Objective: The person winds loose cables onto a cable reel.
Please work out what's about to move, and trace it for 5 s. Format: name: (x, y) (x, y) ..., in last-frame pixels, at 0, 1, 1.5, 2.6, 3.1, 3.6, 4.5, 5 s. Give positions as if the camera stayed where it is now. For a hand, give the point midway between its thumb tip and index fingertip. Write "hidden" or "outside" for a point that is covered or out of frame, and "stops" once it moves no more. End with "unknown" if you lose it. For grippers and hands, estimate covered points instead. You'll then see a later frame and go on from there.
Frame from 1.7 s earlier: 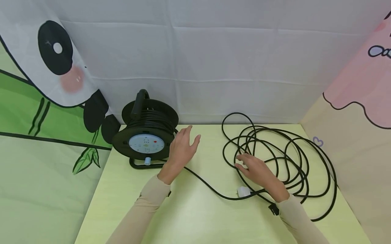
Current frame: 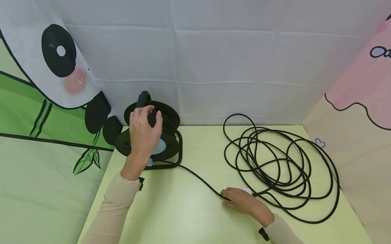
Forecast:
black cable reel: (164, 136) (153, 134) (151, 134) (154, 140) (157, 144) (159, 148) (161, 153) (161, 154)
left hand: (152, 111) (138, 101) (141, 102) (143, 110) (145, 115) (146, 119) (148, 123) (148, 124)
right hand: (217, 199) (219, 191) (220, 188) (224, 174) stops

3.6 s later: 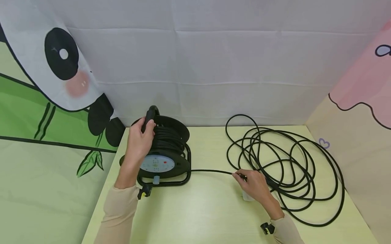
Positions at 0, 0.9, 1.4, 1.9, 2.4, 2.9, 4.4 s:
left hand: (149, 121) (151, 125) (151, 126) (146, 136) (138, 155) (140, 173) (158, 186)

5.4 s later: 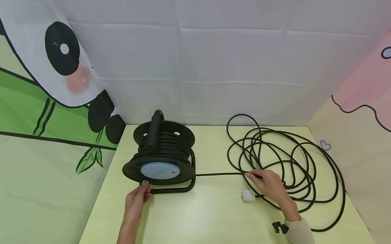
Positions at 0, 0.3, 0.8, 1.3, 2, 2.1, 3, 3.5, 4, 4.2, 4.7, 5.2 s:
left hand: (144, 183) (142, 182) (137, 180) (136, 178) (131, 174) (130, 173) (130, 166) (134, 165) (137, 164) (138, 164) (147, 165) (155, 167)
right hand: (240, 175) (244, 172) (244, 169) (242, 167) (240, 168) (242, 169) (250, 169) (242, 174) (238, 176) (237, 176) (230, 177) (225, 179)

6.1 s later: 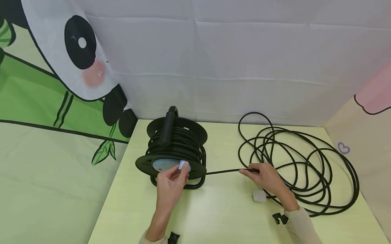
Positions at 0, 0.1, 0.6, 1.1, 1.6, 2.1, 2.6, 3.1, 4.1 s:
black power cable with white plug: (296, 166) (296, 166) (296, 166) (297, 166) (298, 166) (300, 166) (299, 165) (298, 164) (297, 158)
left hand: (183, 166) (185, 167) (197, 171) (200, 176) (193, 182) (178, 181) (158, 179) (145, 173) (146, 160)
right hand: (239, 175) (242, 173) (246, 171) (250, 168) (254, 166) (257, 165) (257, 163) (256, 163) (252, 160)

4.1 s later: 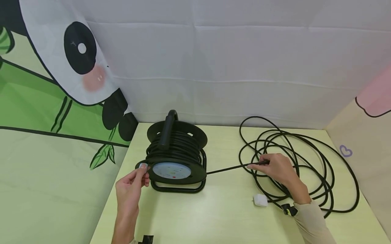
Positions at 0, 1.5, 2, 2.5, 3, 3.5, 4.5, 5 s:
black power cable with white plug: (297, 167) (297, 169) (297, 170) (298, 168) (302, 162) (302, 155) (293, 169) (296, 171)
left hand: (143, 165) (179, 169) (190, 170) (200, 172) (205, 177) (204, 180) (174, 182) (156, 176)
right hand: (251, 168) (240, 173) (237, 175) (249, 169) (260, 168) (267, 171) (278, 172) (284, 175)

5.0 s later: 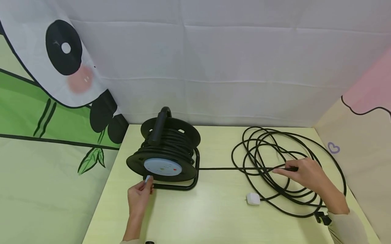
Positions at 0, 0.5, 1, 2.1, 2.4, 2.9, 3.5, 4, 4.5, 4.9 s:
black power cable with white plug: (287, 169) (288, 170) (288, 171) (287, 172) (286, 172) (283, 172) (277, 168) (279, 168) (282, 168) (282, 166)
left hand: (148, 179) (134, 172) (130, 165) (156, 162) (166, 164) (182, 168) (191, 174) (194, 180) (186, 183) (178, 184)
right hand: (275, 173) (278, 174) (278, 175) (273, 175) (269, 176) (264, 175) (257, 171) (262, 171) (265, 173) (266, 171)

